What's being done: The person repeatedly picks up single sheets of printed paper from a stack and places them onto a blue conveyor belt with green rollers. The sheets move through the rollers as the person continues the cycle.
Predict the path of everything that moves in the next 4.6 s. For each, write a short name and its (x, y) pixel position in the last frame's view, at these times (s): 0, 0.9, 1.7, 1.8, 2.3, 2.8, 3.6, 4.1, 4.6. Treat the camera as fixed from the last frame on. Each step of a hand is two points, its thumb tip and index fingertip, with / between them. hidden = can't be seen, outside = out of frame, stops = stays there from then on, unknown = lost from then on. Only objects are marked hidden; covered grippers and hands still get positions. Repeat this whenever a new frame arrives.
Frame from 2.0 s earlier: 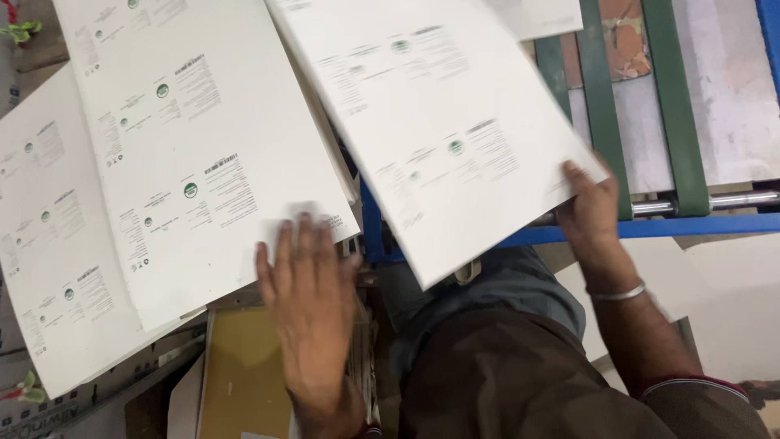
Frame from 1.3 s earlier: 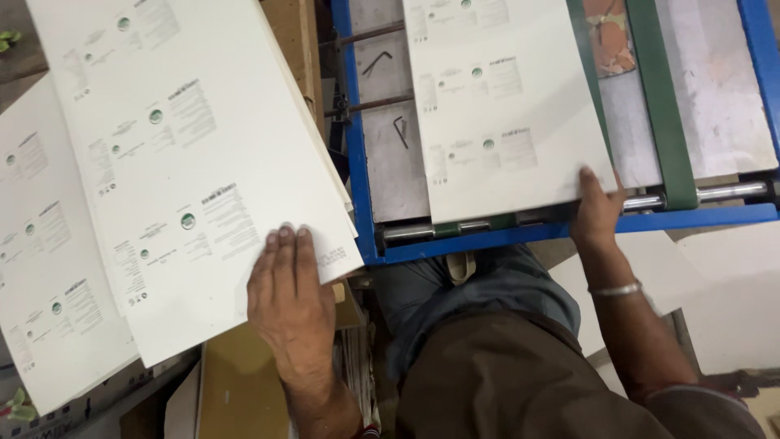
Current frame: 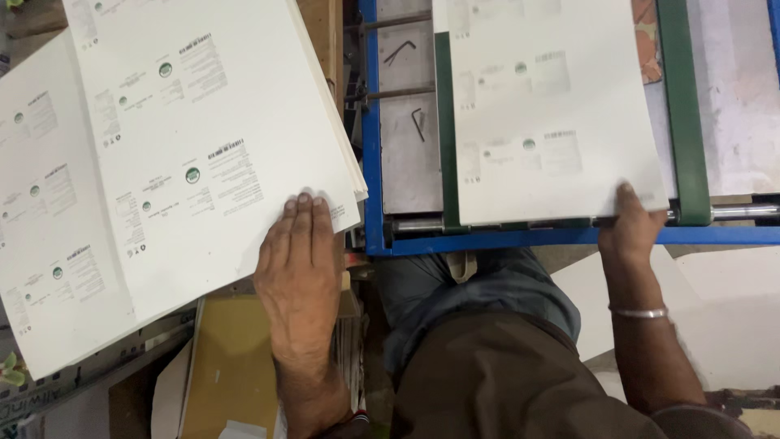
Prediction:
white printed sheet: (548, 79) (518, 47) hidden hidden hidden hidden hidden hidden hidden
white printed sheet: (207, 116) (167, 136) (529, 66) (535, 80) (531, 94) (521, 55) hidden hidden hidden
white printed sheet: hidden (287, 199) (189, 127) (198, 129) (209, 116) (172, 128) (548, 76) (537, 104) (511, 52)
white printed sheet: hidden hidden hidden hidden hidden (298, 191) (198, 116) (207, 117) (168, 133)
left hand: (329, 232)/(318, 200) (244, 256)/(229, 222) (318, 234)/(305, 207) (329, 230)/(315, 207) (333, 241)/(318, 207) (249, 250)/(241, 216) (336, 234)/(314, 205) (355, 242)/(313, 194) (275, 254)/(261, 215)
right hand: (624, 184)/(640, 168) (544, 178)/(530, 171) (607, 165)/(618, 149) (615, 185)/(623, 168) (603, 193)/(609, 183) (531, 193)/(513, 187) (622, 178)/(626, 165) (613, 211)/(613, 201) (597, 153)/(651, 142)

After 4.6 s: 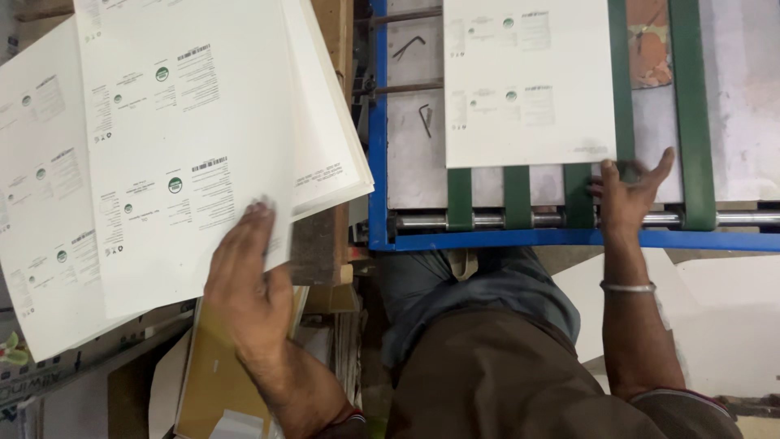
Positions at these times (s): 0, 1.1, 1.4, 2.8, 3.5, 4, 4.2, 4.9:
white printed sheet: (189, 122) (550, 117) (542, 103) hidden hidden hidden hidden hidden
white printed sheet: hidden (206, 100) (236, 99) (549, 120) (546, 72) (572, 48) (572, 48) hidden
white printed sheet: hidden hidden hidden (224, 102) (242, 98) (383, 115) (438, 101) (552, 126)
white printed sheet: hidden hidden hidden hidden hidden (211, 100) (211, 100) (252, 88)
left hand: (286, 248)/(275, 208) (317, 178)/(296, 164) (322, 207)/(316, 204) (320, 221)/(315, 198) (333, 238)/(326, 206) (484, 268)/(471, 223) (435, 255)/(406, 207) (340, 224)/(330, 203)
right hand: (609, 164)/(664, 156) (625, 235)/(633, 223) (612, 214)/(618, 200) (618, 226)/(629, 211) (591, 180)/(578, 178) (486, 231)/(470, 202) (545, 196)/(543, 178) (599, 249)/(604, 241)

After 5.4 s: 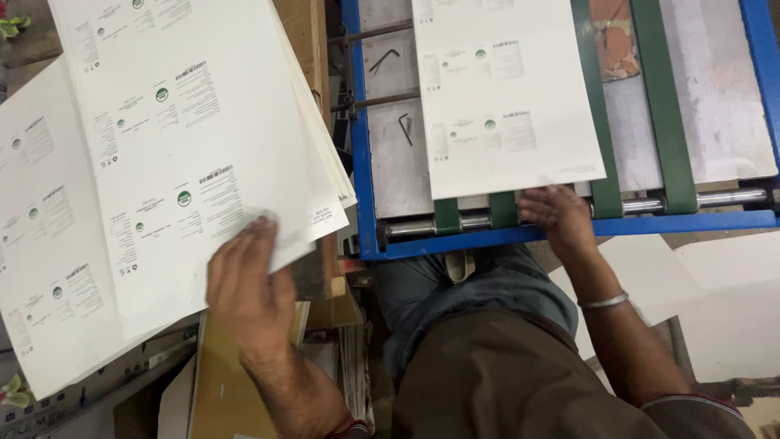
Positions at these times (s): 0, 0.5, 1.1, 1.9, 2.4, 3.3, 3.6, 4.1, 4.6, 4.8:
white printed sheet: (195, 134) (305, 153) (524, 114) (501, 60) (501, 60) hidden hidden hidden hidden hidden
white printed sheet: hidden (130, 158) (196, 132) (169, 147) (372, 112) (510, 127) (505, 80) (501, 54) hidden hidden
white printed sheet: hidden hidden hidden hidden (167, 137) (199, 137) (191, 141) (308, 141) (499, 86) (503, 119)
white printed sheet: hidden hidden hidden hidden hidden hidden hidden (142, 154) (186, 145) (192, 146)
left hand: (274, 252)/(272, 222) (473, 279)/(448, 229) (317, 241)/(307, 215) (271, 260)/(261, 226) (438, 271)/(409, 226) (311, 257)/(311, 227) (318, 271)/(302, 234) (467, 268)/(451, 226) (321, 251)/(306, 217) (314, 245)/(310, 224)
right hand: (552, 187)/(540, 185) (473, 220)/(455, 210) (621, 220)/(623, 206) (530, 199)/(516, 192) (504, 200)/(497, 181) (588, 227)/(592, 217) (556, 185)/(546, 186) (470, 246)/(449, 210) (599, 177)/(609, 163) (599, 223)/(602, 213)

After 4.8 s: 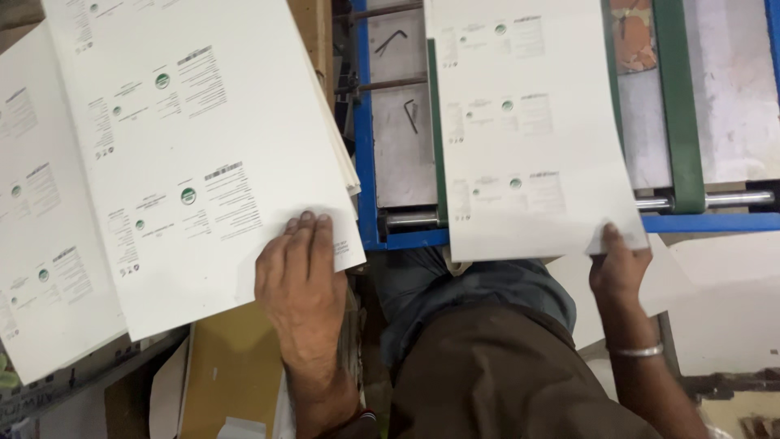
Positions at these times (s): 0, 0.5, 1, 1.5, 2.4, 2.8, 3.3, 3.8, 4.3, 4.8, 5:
white printed sheet: (530, 116) (530, 91) (559, 45) (559, 45) hidden hidden hidden hidden hidden hidden hidden
white printed sheet: (201, 128) (210, 122) (188, 129) (433, 104) (537, 91) (503, 46) (503, 46) hidden hidden hidden hidden
white printed sheet: hidden hidden hidden (185, 111) (212, 116) (176, 137) (366, 106) (528, 93) (523, 80) (520, 39) (520, 39)
white printed sheet: hidden hidden hidden hidden hidden hidden (154, 141) (202, 132) (205, 124) (190, 124) (330, 120)
left hand: (323, 238)/(321, 216) (337, 240)/(316, 215) (306, 259)/(290, 222) (390, 253)/(351, 212) (331, 244)/(319, 217) (277, 256)/(263, 218) (465, 256)/(439, 210) (328, 238)/(318, 218) (330, 241)/(319, 213) (294, 253)/(283, 212) (463, 256)/(450, 213)
right hand: (609, 226)/(612, 216) (595, 197)/(601, 186) (527, 200)/(508, 190) (558, 184)/(552, 171) (596, 194)/(601, 187) (540, 192)/(527, 185) (502, 192)/(492, 166) (610, 200)/(624, 183) (585, 181)/(591, 169) (519, 197)/(499, 187) (483, 245)/(454, 214)

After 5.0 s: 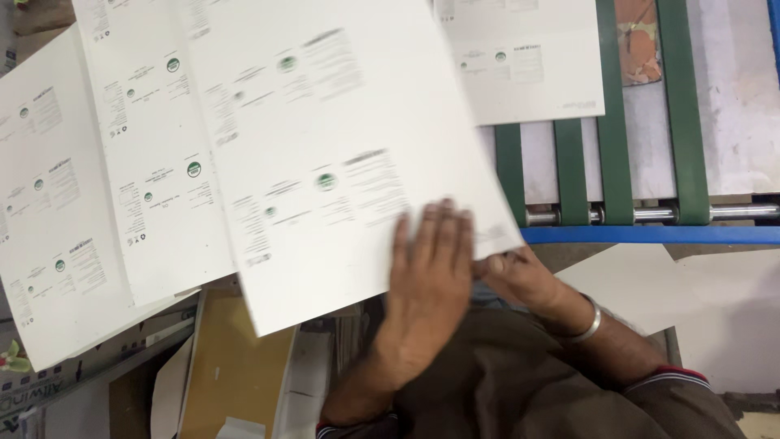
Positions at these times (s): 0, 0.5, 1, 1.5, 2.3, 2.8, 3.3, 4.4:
white printed sheet: (341, 122) (543, 87) (528, 126) (517, 56) hidden hidden hidden hidden
white printed sheet: (158, 122) (217, 108) (216, 107) (203, 123) (527, 80) (531, 127) (533, 60) hidden
white printed sheet: hidden hidden hidden hidden (208, 119) (214, 102) (208, 102) (554, 116)
left hand: (466, 258)/(454, 215) (335, 228)/(326, 200) (342, 218)/(313, 193) (285, 228)/(280, 194) (331, 192)/(299, 147) (307, 199)/(304, 194) (280, 241)/(276, 206) (326, 222)/(321, 203)
right hand: (486, 248)/(459, 217) (622, 191)/(631, 182) (601, 236)/(603, 229) (561, 179)/(547, 174) (626, 186)/(631, 168) (601, 244)/(599, 236) (576, 180)/(563, 178) (627, 233)/(632, 219)

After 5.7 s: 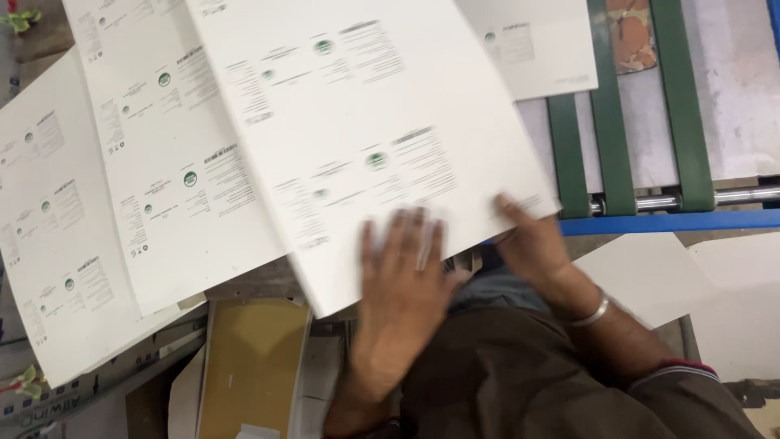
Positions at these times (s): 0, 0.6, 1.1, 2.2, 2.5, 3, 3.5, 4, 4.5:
white printed sheet: (372, 104) (533, 122) (520, 79) hidden hidden hidden hidden hidden hidden
white printed sheet: (171, 128) (202, 129) (206, 126) (513, 73) (530, 117) (524, 68) (502, 46) (502, 46) hidden
white printed sheet: hidden hidden hidden (192, 122) (202, 123) (213, 118) (262, 123) (477, 86) (525, 116)
white printed sheet: hidden hidden hidden hidden hidden hidden (116, 190) (116, 190) (196, 125)
left hand: (465, 271)/(433, 225) (321, 233)/(314, 218) (336, 238)/(318, 214) (326, 230)/(298, 196) (312, 236)/(310, 215) (340, 254)/(321, 213) (385, 238)/(366, 211) (322, 246)/(303, 217) (335, 242)/(298, 213)
right hand: (501, 197)/(494, 174) (605, 231)/(613, 218) (586, 174)/(590, 161) (605, 167)/(615, 153) (615, 226)/(616, 214) (593, 169)/(589, 166) (494, 222)/(468, 202) (583, 153)/(592, 139) (602, 229)/(606, 222)

